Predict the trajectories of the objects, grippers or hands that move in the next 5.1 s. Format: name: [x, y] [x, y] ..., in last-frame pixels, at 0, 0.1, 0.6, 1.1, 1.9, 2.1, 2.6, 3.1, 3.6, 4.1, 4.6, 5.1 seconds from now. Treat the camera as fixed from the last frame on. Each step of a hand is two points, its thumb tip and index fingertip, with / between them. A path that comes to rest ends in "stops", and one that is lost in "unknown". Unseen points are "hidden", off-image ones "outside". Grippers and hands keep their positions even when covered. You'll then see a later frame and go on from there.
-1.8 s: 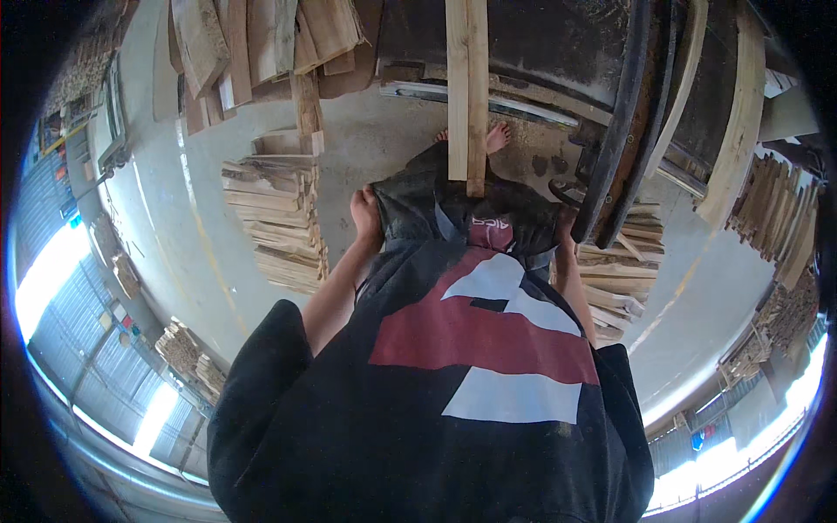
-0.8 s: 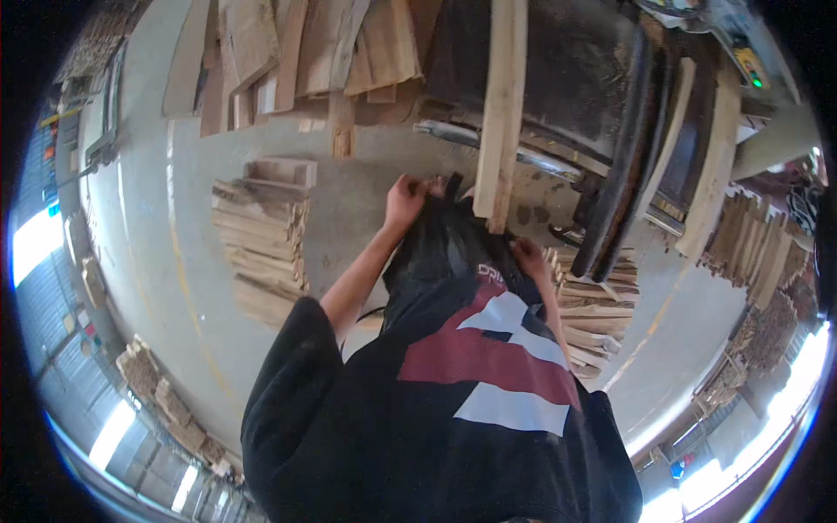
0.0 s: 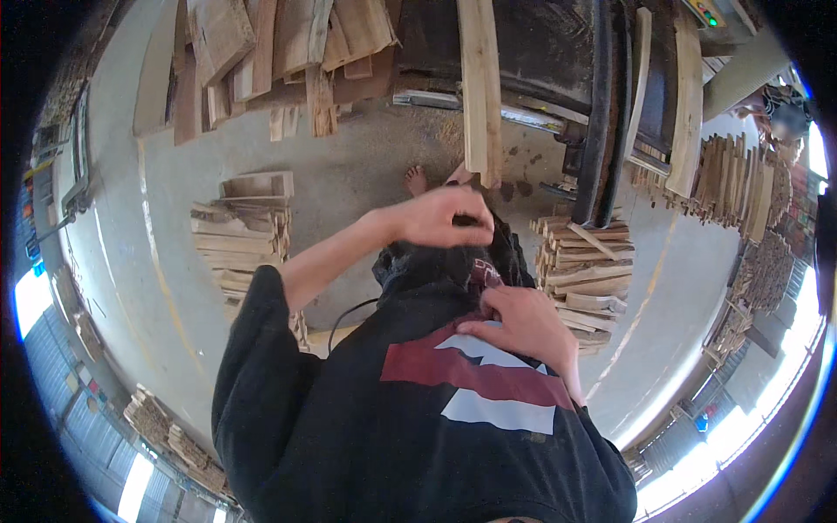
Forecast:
left hand: [484, 231]/[485, 222] [473, 274]/[484, 258] [455, 225]/[450, 221] [468, 198]/[455, 194] [509, 285]/[518, 271] [490, 269]/[498, 254] [390, 175]/[386, 172] [377, 243]/[376, 251] [374, 272]/[378, 277] [410, 235]/[405, 233] [473, 271]/[482, 258] [487, 257]/[484, 256]
right hand: [468, 331]/[486, 314] [477, 325]/[494, 317] [488, 241]/[490, 235] [492, 188]/[496, 192] [629, 220]/[596, 229] [526, 159]/[516, 154] [482, 131]/[479, 136] [538, 241]/[524, 245] [545, 269]/[535, 275] [579, 259]/[575, 260] [531, 278]/[533, 264] [523, 261]/[524, 251]

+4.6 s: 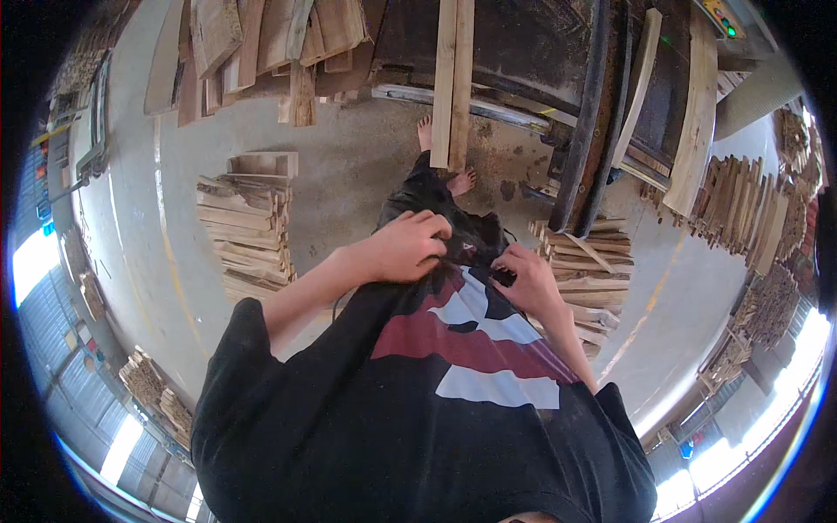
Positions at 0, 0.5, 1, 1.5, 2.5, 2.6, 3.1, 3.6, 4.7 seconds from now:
left hand: [432, 266]/[442, 254] [446, 254]/[444, 253] [450, 226]/[449, 215] [489, 210]/[483, 203] [440, 176]/[434, 169] [417, 238]/[425, 228] [360, 246]/[365, 240] [427, 256]/[440, 226] [447, 194]/[446, 188]
right hand: [494, 281]/[498, 267] [486, 262]/[488, 252] [481, 261]/[476, 245] [472, 264]/[466, 252] [484, 269]/[482, 256] [501, 309]/[492, 295] [540, 316]/[539, 297] [618, 292]/[610, 283] [488, 168]/[496, 170]

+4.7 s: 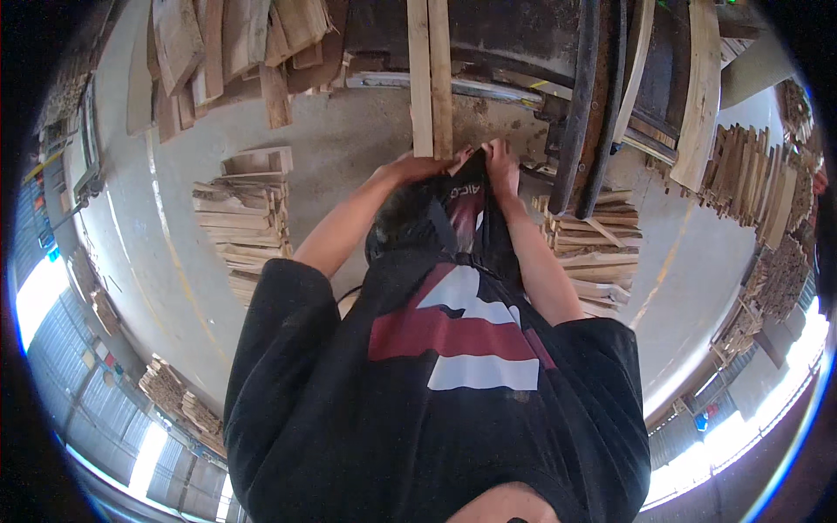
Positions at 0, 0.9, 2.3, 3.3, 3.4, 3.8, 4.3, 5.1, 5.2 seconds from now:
long narrow wooden strip: [441, 50] [439, 10] [442, 24] [496, 23] [495, 26] [511, 28] [497, 22] [599, 84] [599, 84]
long narrow wooden strip: [420, 50] [420, 50] [420, 50] [420, 50] [420, 50] [420, 50] [412, 9] [492, 21] [535, 25]
left hand: [441, 178]/[440, 171] [355, 139]/[353, 135] [432, 195]/[433, 190] [505, 71]/[497, 52] [505, 82]/[491, 57] [514, 96]/[510, 69] [410, 79]/[380, 49] [482, 64]/[465, 46] [516, 71]/[494, 50]
right hand: [482, 148]/[490, 149] [449, 115]/[443, 120] [435, 140]/[458, 124] [489, 163]/[530, 129] [486, 165]/[515, 134] [496, 155]/[496, 145] [473, 115]/[487, 112] [559, 161]/[574, 152] [526, 136]/[529, 127]

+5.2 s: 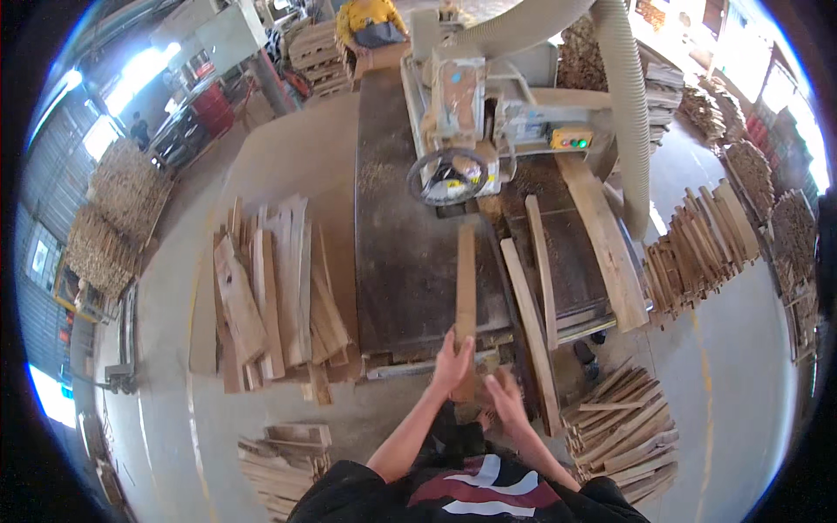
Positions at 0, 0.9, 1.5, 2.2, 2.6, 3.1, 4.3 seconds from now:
long narrow wooden strip: [466, 307] [476, 234] [480, 218] hidden hidden hidden hidden
thick brown wooden plank: [268, 305] [268, 305] [269, 288] [380, 329] [480, 305] [481, 241] hidden
wide tapered wooden board: [293, 281] [293, 281] [293, 281] [293, 281] [293, 281] [293, 281] [319, 279]
left hand: [470, 340]/[455, 330] [490, 234]/[472, 228] [292, 306]/[273, 290] [396, 355]/[370, 328] [480, 331]/[465, 314] [476, 242]/[460, 225] [364, 338]/[333, 339]
right hand: [490, 380]/[492, 373] [507, 284]/[498, 298] [509, 235]/[496, 249] [437, 367]/[420, 382] [489, 385]/[477, 391] [489, 287]/[482, 300] [442, 269]/[442, 274]

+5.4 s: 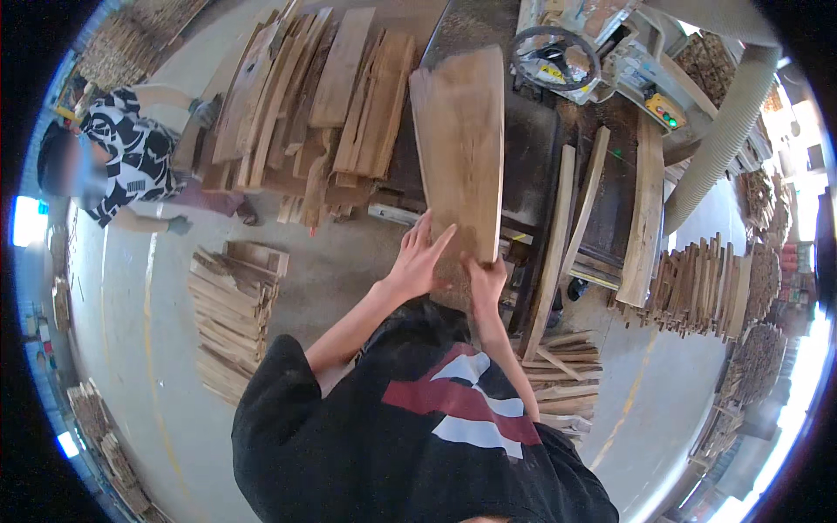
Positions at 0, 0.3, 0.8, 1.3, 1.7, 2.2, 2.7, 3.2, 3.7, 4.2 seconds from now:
wide tapered wooden board: [462, 163] [483, 195] [516, 154] [512, 85] [511, 78] [517, 61] hidden hidden hidden hidden
split wooden board with bark edge: [377, 105] [377, 105] [377, 105] [377, 105] [377, 105] [395, 104] [488, 201] [520, 187] [526, 144] [527, 107]
left hand: [451, 278]/[453, 231] [455, 293]/[460, 241] [489, 249]/[496, 199] [510, 187]/[512, 141] [389, 163]/[354, 123] [397, 186]/[371, 156] [437, 260]/[428, 222] [487, 233]/[482, 198] [508, 178]/[505, 151] [500, 127]/[497, 105]
right hand: [466, 256]/[476, 247] [466, 295]/[470, 288] [511, 249]/[493, 257] [535, 184]/[519, 194] [544, 157]/[529, 165] [481, 210]/[468, 216] [463, 277]/[449, 274] [498, 258]/[506, 250] [513, 209]/[522, 204] [538, 159]/[541, 158]

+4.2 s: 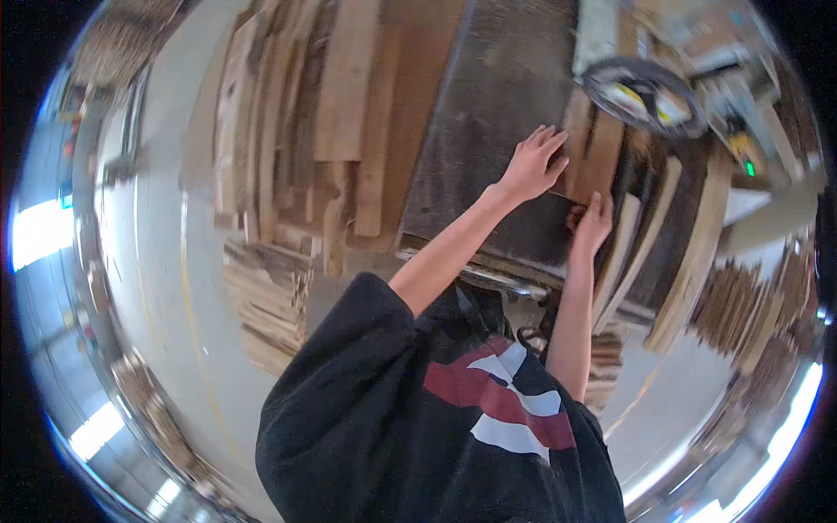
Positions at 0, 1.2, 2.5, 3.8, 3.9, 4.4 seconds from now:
narrow brown wooden plank: [375, 133] [476, 205] [605, 189] hidden hidden hidden
flat pale rectangular board: [347, 72] [347, 72] [347, 72] [443, 189] [478, 215] [555, 241]
left hand: [557, 156]/[556, 125] [482, 295]/[472, 250] [471, 94]/[471, 77] [424, 227]/[453, 232] [454, 255]/[463, 242] [543, 285]/[556, 262]
right hand: [596, 195]/[599, 188] [479, 313]/[461, 309] [601, 243]/[579, 256] [564, 252]/[548, 247] [517, 300]/[495, 291] [512, 325]/[512, 309]

